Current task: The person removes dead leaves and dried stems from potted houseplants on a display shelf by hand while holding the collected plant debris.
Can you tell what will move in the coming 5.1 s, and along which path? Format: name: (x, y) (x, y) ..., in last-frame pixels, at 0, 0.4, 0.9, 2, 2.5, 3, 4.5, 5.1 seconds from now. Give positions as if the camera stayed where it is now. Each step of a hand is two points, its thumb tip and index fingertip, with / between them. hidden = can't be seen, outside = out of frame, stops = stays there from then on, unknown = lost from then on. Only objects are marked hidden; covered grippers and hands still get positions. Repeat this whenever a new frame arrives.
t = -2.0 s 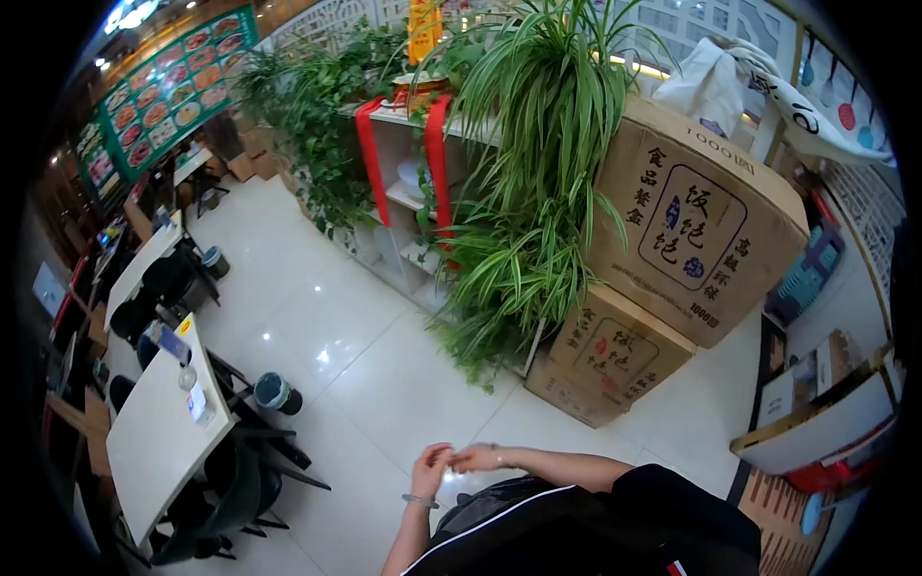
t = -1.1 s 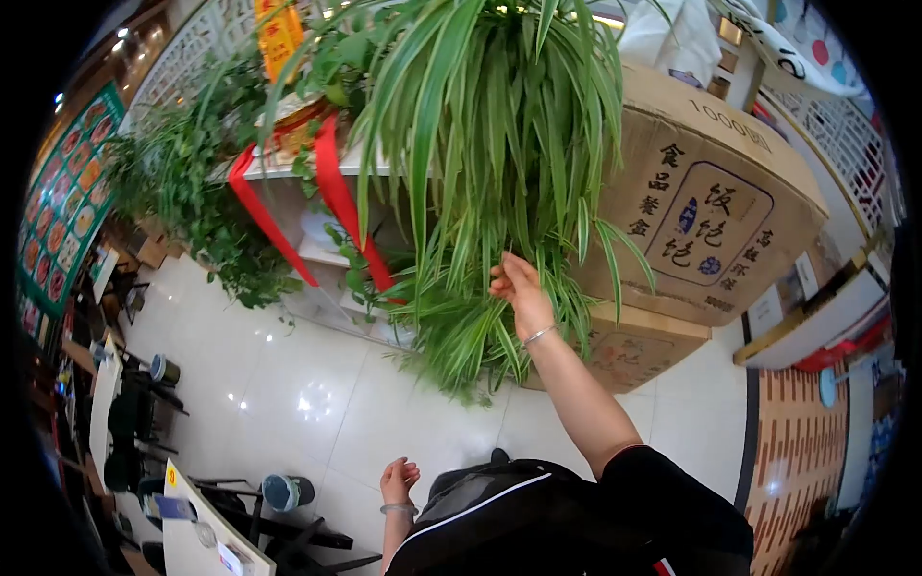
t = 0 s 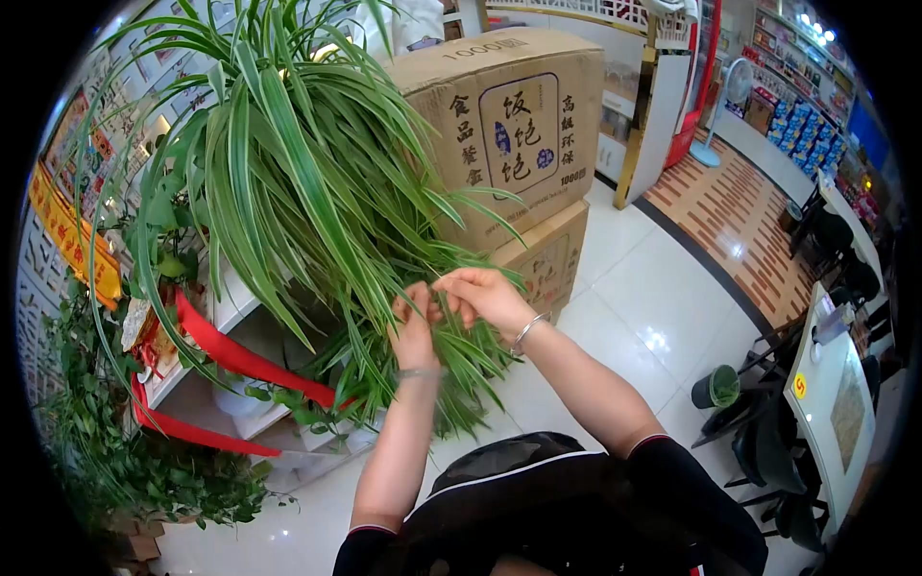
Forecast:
left hand: (422, 290)/(423, 286) (457, 344)/(467, 334) (396, 428)/(401, 419) (405, 435)/(416, 429) (446, 415)/(461, 396) (479, 411)/(486, 393) (368, 457)/(368, 435) (346, 465)/(349, 446)
right hand: (448, 283)/(437, 290) (469, 348)/(464, 358) (482, 320)/(472, 319) (459, 311)/(461, 314) (486, 400)/(486, 399) (500, 423)/(502, 421) (367, 329)/(369, 291) (359, 297)/(357, 293)

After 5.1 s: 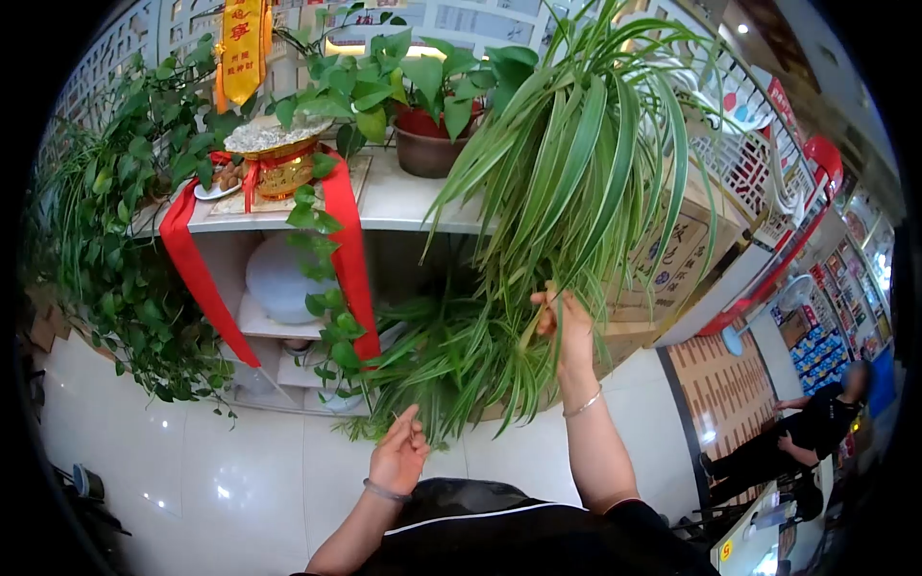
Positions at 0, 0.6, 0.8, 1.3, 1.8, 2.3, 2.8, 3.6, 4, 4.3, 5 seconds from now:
yellowed narrow leaf: (529, 331) (521, 297) (499, 309) (504, 315) (401, 431) hidden hidden hidden hidden hidden hidden
left hand: (406, 424)/(414, 408) (388, 428)/(397, 410) (383, 430)/(392, 412) (388, 432)/(397, 413) (389, 438)/(400, 424) (398, 480)/(408, 461) (411, 513)/(416, 507) (208, 516)/(213, 510) (158, 512)/(157, 503) (138, 483)/(139, 472) (102, 388)/(103, 384)
right hand: (554, 290)/(544, 285) (526, 300)/(516, 296) (531, 294)/(522, 290) (533, 292)/(525, 287) (411, 444)/(403, 421) (424, 499)/(410, 494) (457, 524)/(445, 521) (250, 479)/(242, 472) (127, 339)/(123, 328) (112, 185)/(115, 181) (141, 161)/(148, 158)

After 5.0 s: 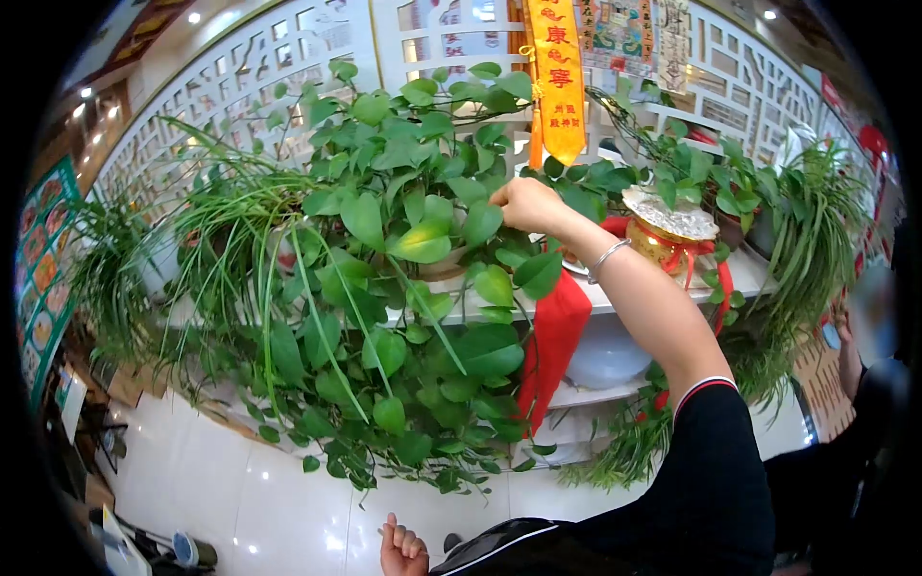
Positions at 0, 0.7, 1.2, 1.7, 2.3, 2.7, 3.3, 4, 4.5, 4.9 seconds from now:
thin dried stem: hidden hidden hidden (545, 334) (499, 468) (487, 479) (466, 498) (459, 487) hidden hidden
left hand: (387, 525)/(389, 520) (358, 471)/(365, 466) (411, 466)/(421, 462) (476, 457)/(491, 446) (490, 458)/(518, 447) (491, 479)/(496, 467) (475, 500)/(497, 496) (469, 491)/(491, 489) (442, 482)/(462, 482) (424, 473)/(437, 475)
right hand: (498, 216)/(495, 213) (482, 217)/(488, 223) (555, 286)/(552, 270) (579, 346)/(596, 362) (525, 482)/(523, 480) (597, 406)/(594, 403) (524, 253)/(515, 236) (507, 227)/(503, 239) (491, 232)/(496, 233) (486, 218)/(486, 225)

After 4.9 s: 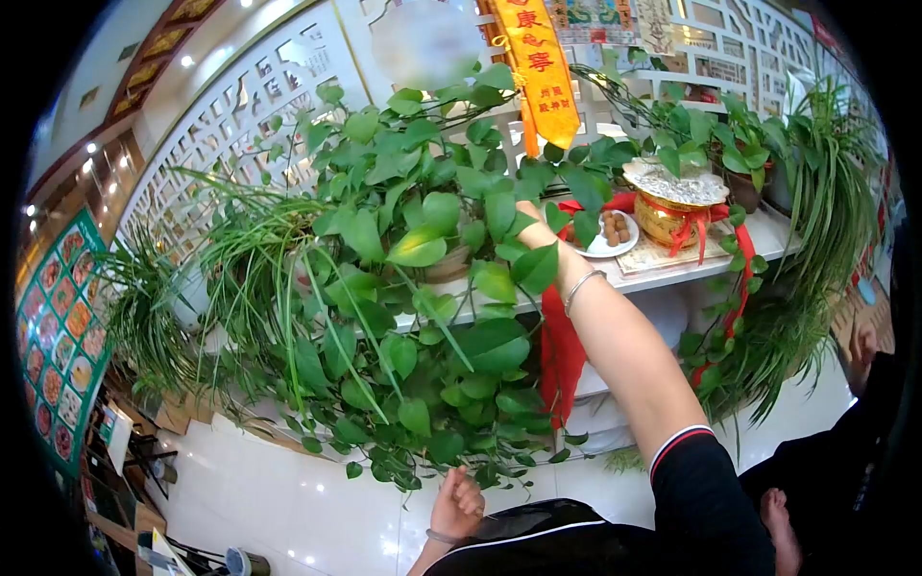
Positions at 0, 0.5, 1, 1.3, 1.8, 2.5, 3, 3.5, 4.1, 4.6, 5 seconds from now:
left hand: (449, 470)/(462, 471) (441, 473)/(453, 474) (441, 481)/(453, 482) (446, 483)/(458, 483) (454, 480)/(466, 479) (456, 463)/(473, 463) (393, 470)/(404, 479) (365, 468)/(372, 477) (359, 466)/(367, 475) stops
right hand: (487, 215)/(490, 221) (487, 213)/(487, 221) (488, 209)/(488, 213) (489, 214)/(488, 217) (517, 220)/(520, 217) (466, 484)/(456, 460) (373, 278)/(358, 276) (358, 209)/(349, 193) (367, 198)/(378, 188) (363, 204)/(370, 201) (383, 205)/(387, 196)

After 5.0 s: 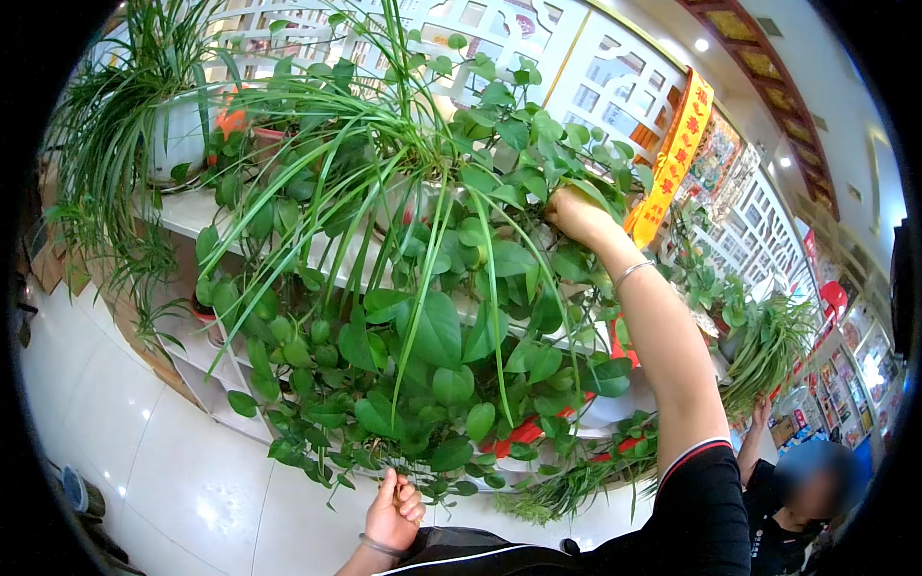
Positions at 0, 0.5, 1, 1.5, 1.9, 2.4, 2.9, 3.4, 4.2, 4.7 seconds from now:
large withered brown leaf: hidden hidden hidden hidden (588, 300) (474, 533) (438, 527) (410, 517) (416, 519) (430, 526)
right hand: (555, 214)/(558, 208) (563, 209)/(567, 205) (560, 208)/(563, 209) (559, 208)/(564, 213) (662, 285)/(662, 282) (425, 483)/(426, 475) (441, 461)/(431, 446) (576, 221)/(578, 217) (584, 213)/(588, 213) (622, 317)/(621, 315)

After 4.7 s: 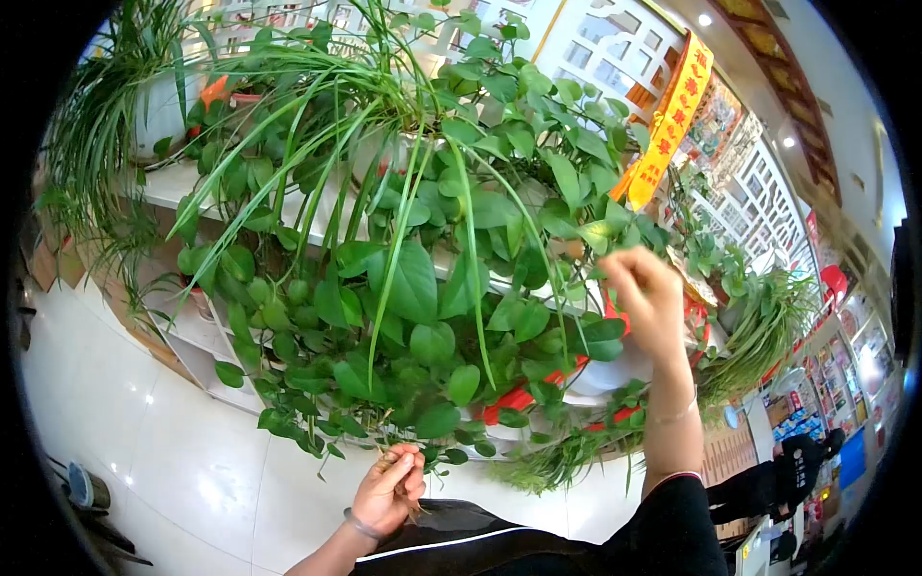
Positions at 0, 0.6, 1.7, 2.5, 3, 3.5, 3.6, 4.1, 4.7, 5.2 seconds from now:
small dried brown leaf: hidden hidden hidden (509, 148) (525, 127) (557, 86) (525, 189) hidden hidden hidden
left hand: (407, 459)/(411, 451) (411, 457)/(422, 452) (382, 410)/(396, 416) (384, 410)/(400, 415) (383, 412)/(397, 418) (376, 422)/(396, 433) (394, 429)/(412, 444) (407, 433)/(426, 444) (377, 453)/(383, 460) (352, 440)/(355, 442)
right hand: (612, 270)/(611, 268) (454, 474)/(451, 451) (522, 140)/(520, 139) (509, 153)/(512, 147) (521, 126)/(523, 122) (578, 92)/(563, 94) (562, 193)/(539, 183) (435, 468)/(435, 453) (455, 452)/(439, 424) (499, 103)/(494, 107)

